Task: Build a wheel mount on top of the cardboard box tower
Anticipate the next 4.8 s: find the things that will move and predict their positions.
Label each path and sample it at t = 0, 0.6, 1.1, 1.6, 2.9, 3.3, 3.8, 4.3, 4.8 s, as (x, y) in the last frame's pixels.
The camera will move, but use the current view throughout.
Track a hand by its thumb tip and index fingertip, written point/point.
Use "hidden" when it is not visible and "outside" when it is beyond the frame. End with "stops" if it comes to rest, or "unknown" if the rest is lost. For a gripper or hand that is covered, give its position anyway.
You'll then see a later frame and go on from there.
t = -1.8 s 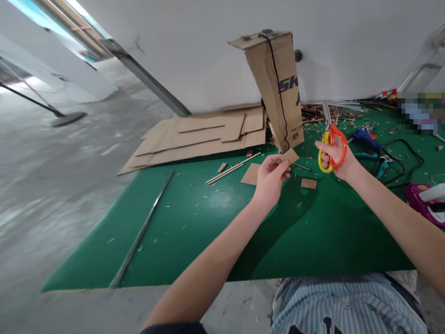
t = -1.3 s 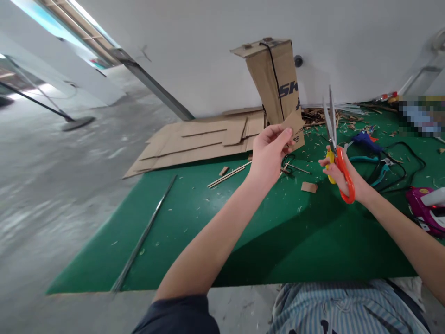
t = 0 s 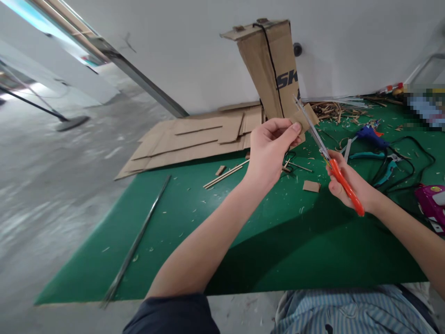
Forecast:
orange and yellow scissors: (332, 165) (332, 166) (329, 166) (327, 168) (327, 148) (309, 135) (307, 145) (311, 142) (311, 142)
small cardboard strip: (307, 118) (307, 119) (305, 122) (299, 129) hidden hidden hidden hidden (320, 170)
left hand: (303, 123)/(295, 131) (303, 125)/(295, 131) (301, 129)/(297, 135) (296, 133)/(291, 140) (307, 180)/(318, 184) (307, 180)/(316, 182) (312, 186)/(315, 190) (315, 171)/(322, 162) (306, 189)/(310, 188)
right hand: (323, 186)/(319, 158) (322, 185)/(319, 159) (317, 179)/(318, 161) (316, 175)/(321, 172) (324, 150)/(332, 141) (308, 135)/(315, 129) (308, 140)/(309, 138) (339, 147)/(333, 146) (326, 164)/(322, 165)

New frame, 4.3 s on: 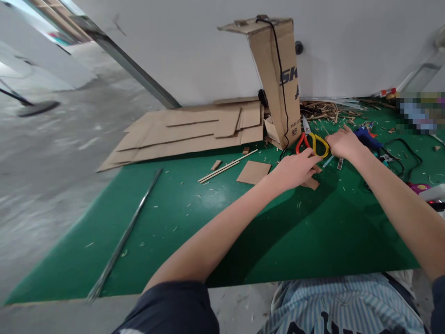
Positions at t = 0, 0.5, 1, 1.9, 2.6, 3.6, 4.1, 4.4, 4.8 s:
small brown cardboard rectangle: (311, 184) (311, 184) (314, 170) (316, 160) (313, 182) stops
short thin rod: (300, 164) (300, 164) (300, 164) (300, 164) (300, 164) (324, 158) (324, 159) (316, 170) (314, 177)
left hand: (312, 168)/(318, 160) (303, 185)/(307, 185) (306, 175)/(311, 170) (311, 164)/(316, 146) (306, 185)/(310, 186) (303, 186)/(306, 175) (306, 187)/(306, 174) (306, 187)/(306, 171) (308, 187)/(311, 185)
right hand: (335, 146)/(329, 145) (322, 162)/(319, 163) (318, 177)/(313, 167) (317, 166)/(316, 166) (314, 187)/(312, 185) (321, 148)/(327, 149) (332, 135)/(319, 153) (321, 138)/(309, 147) (310, 146)/(302, 155)

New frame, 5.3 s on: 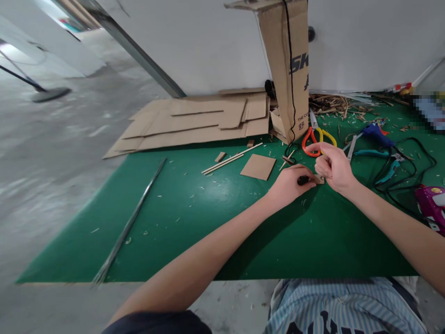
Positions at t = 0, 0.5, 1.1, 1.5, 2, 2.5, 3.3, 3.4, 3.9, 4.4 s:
orange and yellow scissors: (317, 135) (317, 135) (317, 135) (317, 135) (317, 135) (317, 135) (323, 136) (328, 133) (361, 139) (356, 150)
short thin rod: (321, 175) (321, 176) (322, 176) (322, 177) (320, 173) (317, 168) (316, 168) (315, 167) (317, 166) (325, 165)
left hand: (314, 184)/(317, 182) (313, 185)/(318, 183) (312, 184)/(317, 182) (313, 183)/(318, 182) (312, 183)/(314, 182) (315, 183)/(320, 182) (314, 184)/(316, 181) (313, 183)/(317, 181) (319, 170)/(318, 177) (326, 170)/(323, 179)
right hand: (319, 145)/(308, 152) (319, 150)/(307, 152) (316, 151)/(307, 150) (318, 152)/(308, 147) (307, 155)/(299, 158) (329, 134)/(319, 134) (317, 141)/(328, 123) (323, 138)/(333, 119) (348, 154)/(353, 140) (350, 167)/(352, 138)

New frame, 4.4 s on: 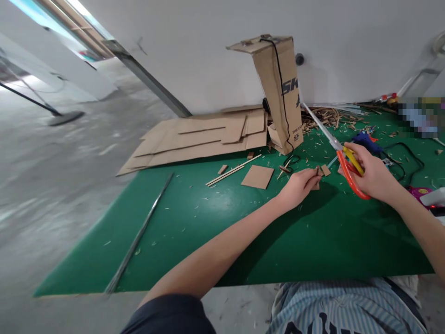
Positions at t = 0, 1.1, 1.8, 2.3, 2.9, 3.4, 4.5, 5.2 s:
orange and yellow scissors: (343, 157) (338, 174) (336, 177) (336, 177) (348, 158) (327, 150) (319, 148) (319, 148)
small brown cardboard rectangle: (315, 186) hidden hidden hidden (305, 180) hidden (304, 179) (303, 160)
short thin rod: (317, 172) (308, 166) (306, 168) (306, 167) (306, 165) hidden (316, 196) (313, 180)
left hand: (319, 177)/(317, 185) (307, 171)/(309, 178) (307, 170)/(307, 179) (306, 170)/(308, 179) (306, 169)/(307, 177) (310, 172)/(307, 168) (304, 180)/(303, 179) (307, 163)/(302, 163)
right hand: (340, 173)/(340, 146) (346, 185)/(330, 167) (347, 188)/(330, 170) (347, 189)/(329, 169) (347, 174)/(349, 146) (319, 150)/(323, 138) (313, 175)/(317, 157) (323, 188)/(316, 185)

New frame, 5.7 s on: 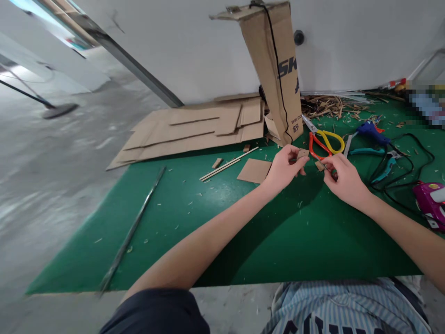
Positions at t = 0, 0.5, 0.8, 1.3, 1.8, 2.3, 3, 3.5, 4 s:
small brown cardboard rectangle: (302, 154) (306, 162) (307, 163) (307, 164) (310, 167) (308, 167) (311, 162) (315, 165) (320, 165)
short thin rod: (317, 160) (315, 166) (314, 165) (312, 165) (316, 168) (312, 166) (321, 162) (319, 166) (324, 170)
left hand: (308, 158)/(301, 158) (312, 167)/(310, 162) (311, 167)/(310, 169) (311, 169)/(308, 174) (309, 170)/(312, 172) (310, 171)/(312, 174) (311, 167)/(316, 163) (312, 171)/(316, 166) (313, 173)/(317, 159)
right hand: (329, 172)/(321, 167) (326, 174)/(314, 169) (328, 174)/(315, 168) (321, 170)/(312, 169) (317, 168)/(319, 165) (321, 171)/(309, 168) (319, 166)/(320, 155) (317, 166)/(321, 161) (322, 167)/(324, 163)

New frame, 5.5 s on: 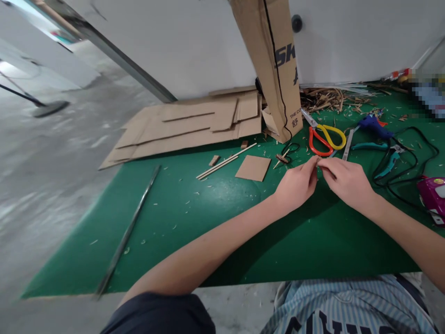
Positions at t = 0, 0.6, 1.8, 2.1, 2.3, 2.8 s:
small brown cardboard rectangle: (318, 162) (321, 162) (323, 164) (328, 173) (331, 173) (329, 163)
short thin rod: hidden hidden (336, 174) (336, 177) (335, 176) (319, 163)
left hand: (312, 173)/(319, 157) (316, 174)/(319, 157) (318, 176)/(324, 159) (323, 182)/(329, 163) (325, 184)/(331, 164) (322, 163)/(324, 165)
right hand: (326, 168)/(316, 169) (318, 167)/(325, 162) (343, 143)/(328, 158) (339, 146)/(332, 163) (336, 146)/(331, 162) (331, 151)/(329, 152)

